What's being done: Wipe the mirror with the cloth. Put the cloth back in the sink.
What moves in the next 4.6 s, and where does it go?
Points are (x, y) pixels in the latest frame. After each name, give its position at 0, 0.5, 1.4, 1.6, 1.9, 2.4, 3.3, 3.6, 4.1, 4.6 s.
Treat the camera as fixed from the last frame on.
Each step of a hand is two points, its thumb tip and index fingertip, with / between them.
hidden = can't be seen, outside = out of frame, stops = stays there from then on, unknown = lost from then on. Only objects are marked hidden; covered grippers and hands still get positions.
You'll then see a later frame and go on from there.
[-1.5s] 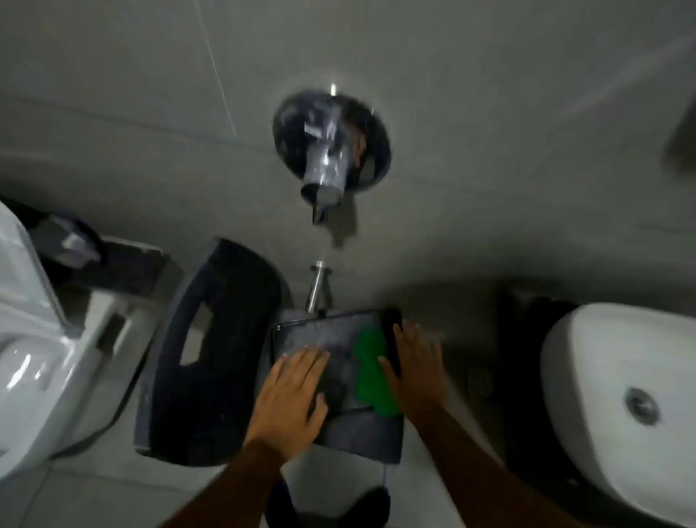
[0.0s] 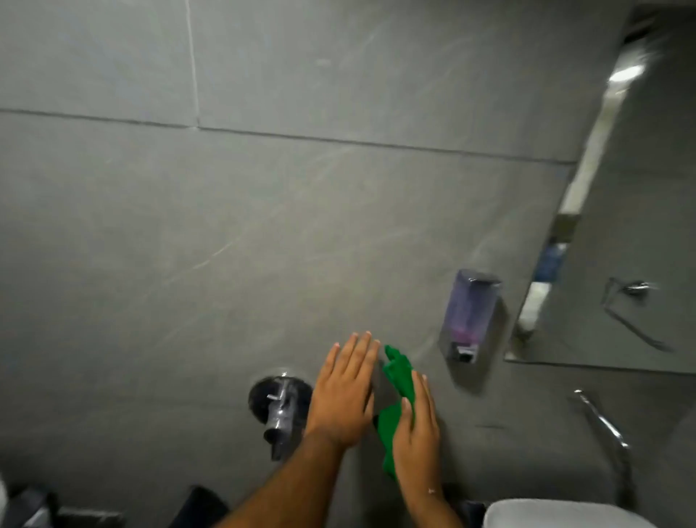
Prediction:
green cloth: (395, 405) (571, 332) (583, 271) (617, 187) outside outside outside outside outside (492, 228)
left hand: (368, 391)/(374, 343) (522, 217)/(521, 164) (573, 151)/(589, 93) (572, 151)/(588, 93) (573, 148)/(585, 92) (573, 150)/(586, 93) (570, 152)/(585, 95) (567, 151)/(582, 96) (539, 158)/(542, 106) (374, 323)/(374, 281)
right hand: (409, 397)/(416, 371) (591, 330)/(615, 315) (552, 285)/(589, 267) (589, 191)/(630, 165) (655, 10)/outside outside outside outside outside (483, 258)/(503, 228)

